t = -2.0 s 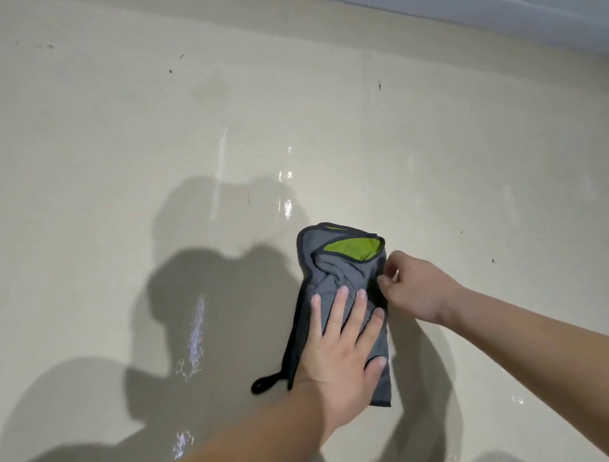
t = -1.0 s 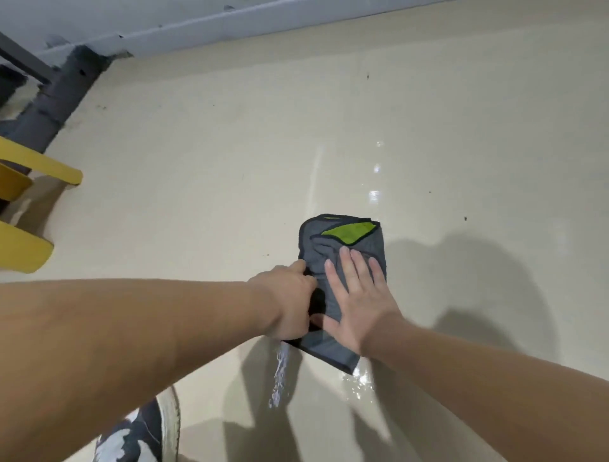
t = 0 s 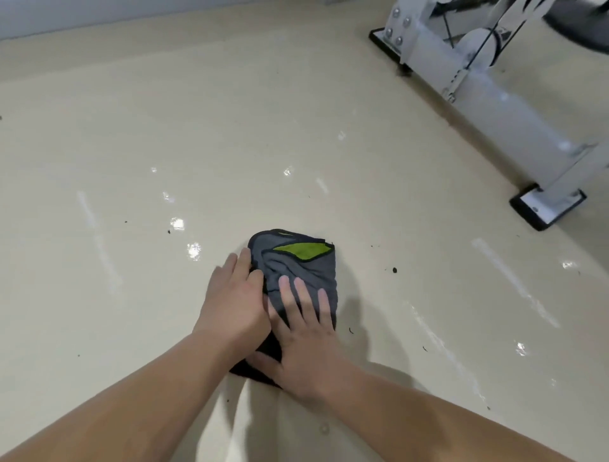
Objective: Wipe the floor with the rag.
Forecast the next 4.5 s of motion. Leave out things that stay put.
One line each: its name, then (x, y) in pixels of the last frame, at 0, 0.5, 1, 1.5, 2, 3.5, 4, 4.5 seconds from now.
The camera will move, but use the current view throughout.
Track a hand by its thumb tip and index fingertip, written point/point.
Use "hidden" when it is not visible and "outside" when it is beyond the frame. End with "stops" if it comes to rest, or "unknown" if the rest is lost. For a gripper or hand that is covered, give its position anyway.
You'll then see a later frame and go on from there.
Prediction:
gray and green rag: (290, 303) (405, 266) (449, 280) (521, 319) (566, 352) (411, 241) (238, 305) (202, 399)
left hand: (257, 297)/(256, 299) (341, 292)/(349, 266) (398, 299)/(410, 270) (430, 325)/(445, 291) (463, 355)/(482, 321) (317, 296)/(322, 287) (187, 356)/(196, 339) (234, 433)/(235, 372)
right hand: (252, 348)/(266, 291) (365, 284)/(393, 258) (423, 294)/(439, 259) (470, 326)/(505, 312) (531, 357)/(563, 343) (360, 251)/(389, 233) (189, 399)/(213, 339) (271, 393)/(281, 408)

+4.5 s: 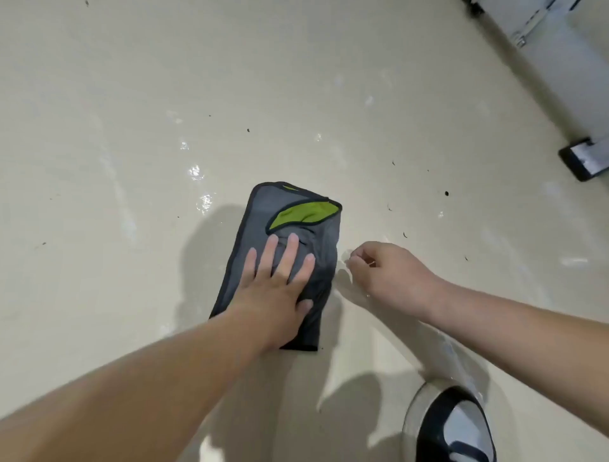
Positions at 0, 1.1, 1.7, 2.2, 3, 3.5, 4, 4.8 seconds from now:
gray and green rag: (284, 267) (53, 403) outside outside outside (43, 375) (243, 392) (375, 339)
left hand: (309, 296)/(311, 251) outside/(57, 396) outside outside outside (80, 403)/(49, 347) (250, 438)/(261, 394) (346, 405)/(356, 370)
right hand: (352, 259)/(357, 274) (41, 304)/(62, 300) outside outside outside (29, 325)/(40, 318) (236, 370)/(251, 363) (343, 367)/(350, 303)

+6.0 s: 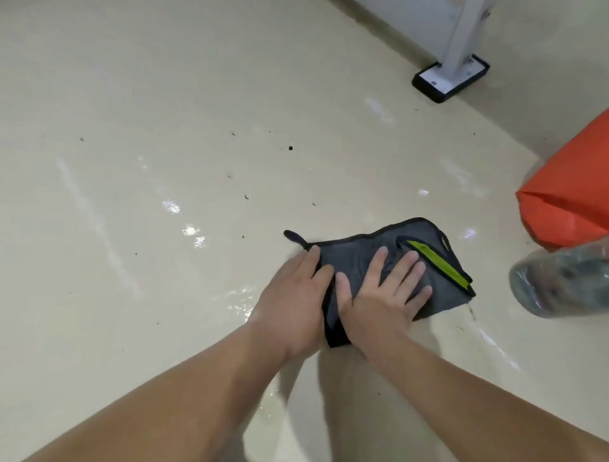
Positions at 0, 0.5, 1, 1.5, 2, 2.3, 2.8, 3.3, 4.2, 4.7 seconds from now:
gray and green rag: (390, 276) (259, 287) outside outside outside outside (416, 451) outside outside outside
left hand: (326, 296)/(331, 268) (145, 373)/(167, 347) outside/(142, 441) outside outside outside outside outside outside outside
right hand: (345, 274)/(386, 253) (225, 306)/(257, 264) outside/(194, 427) outside outside outside outside/(391, 390) outside outside outside

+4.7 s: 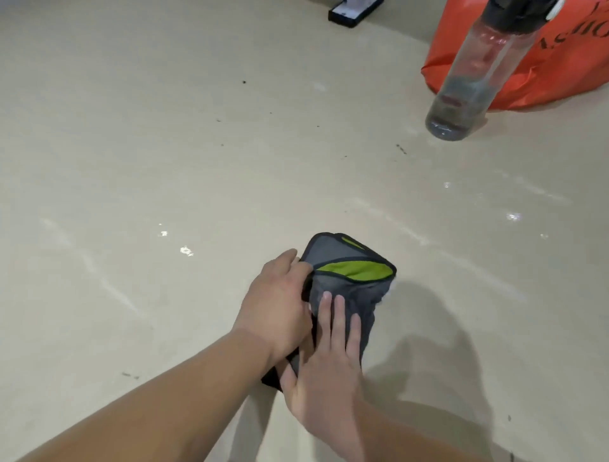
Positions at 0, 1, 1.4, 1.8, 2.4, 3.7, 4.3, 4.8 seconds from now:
gray and green rag: (335, 303) (198, 329) (162, 405) (108, 448) outside outside outside outside
left hand: (303, 298)/(312, 270) (222, 336)/(216, 292) (175, 448)/(192, 388) outside/(143, 419) outside outside outside outside
right hand: (285, 357)/(311, 308) (278, 405)/(289, 408) outside outside outside outside outside outside

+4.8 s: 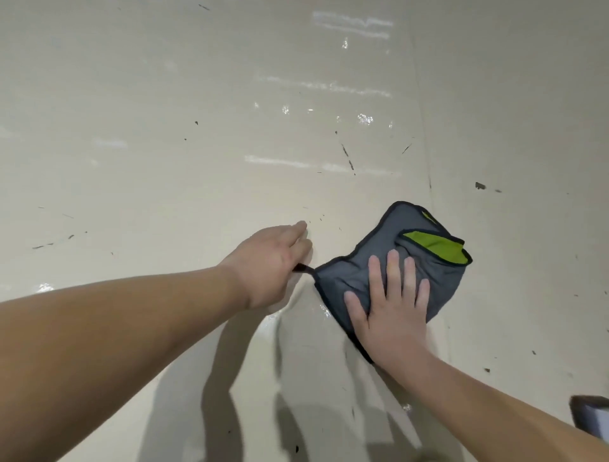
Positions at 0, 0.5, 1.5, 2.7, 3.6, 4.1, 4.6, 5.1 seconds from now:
gray and green rag: (392, 276) (257, 287) (136, 362) outside outside outside outside (381, 377)
left hand: (277, 269)/(300, 249) (182, 277)/(185, 272) (156, 402)/(151, 344) outside outside outside outside (326, 455)/(328, 419)
right hand: (353, 292)/(377, 261) (208, 344)/(225, 290) (125, 384)/(150, 372) outside outside outside outside (351, 377)/(383, 321)

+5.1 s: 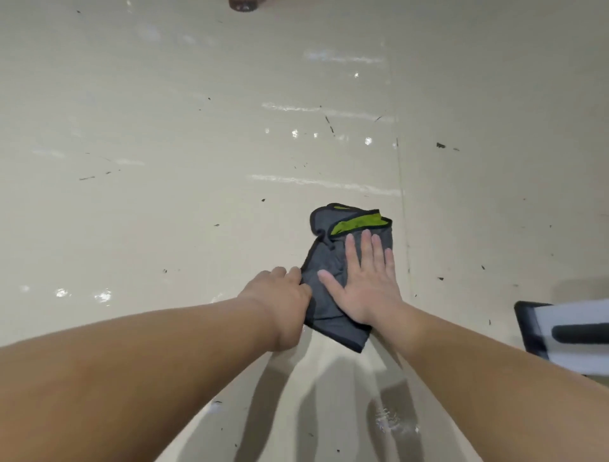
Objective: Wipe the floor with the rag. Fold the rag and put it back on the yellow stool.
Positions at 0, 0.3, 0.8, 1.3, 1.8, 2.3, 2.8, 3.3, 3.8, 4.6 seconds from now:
gray and green rag: (349, 274) (378, 308) (185, 448) (165, 460) outside outside outside (83, 398) (81, 395) outside
left hand: (298, 314)/(302, 296) (262, 365)/(284, 338) outside (134, 431)/(112, 405) (102, 384)/(86, 380) (98, 406)/(94, 394) outside (24, 414)/(9, 395) (50, 424)/(50, 412) unknown
right hand: (323, 269)/(352, 234) (354, 314)/(392, 287) outside/(176, 410) (153, 380)/(156, 364) (147, 356)/(157, 349) (129, 373)/(140, 361) (26, 325)/(18, 311) (107, 351)/(123, 343) (80, 360)/(99, 350) unknown

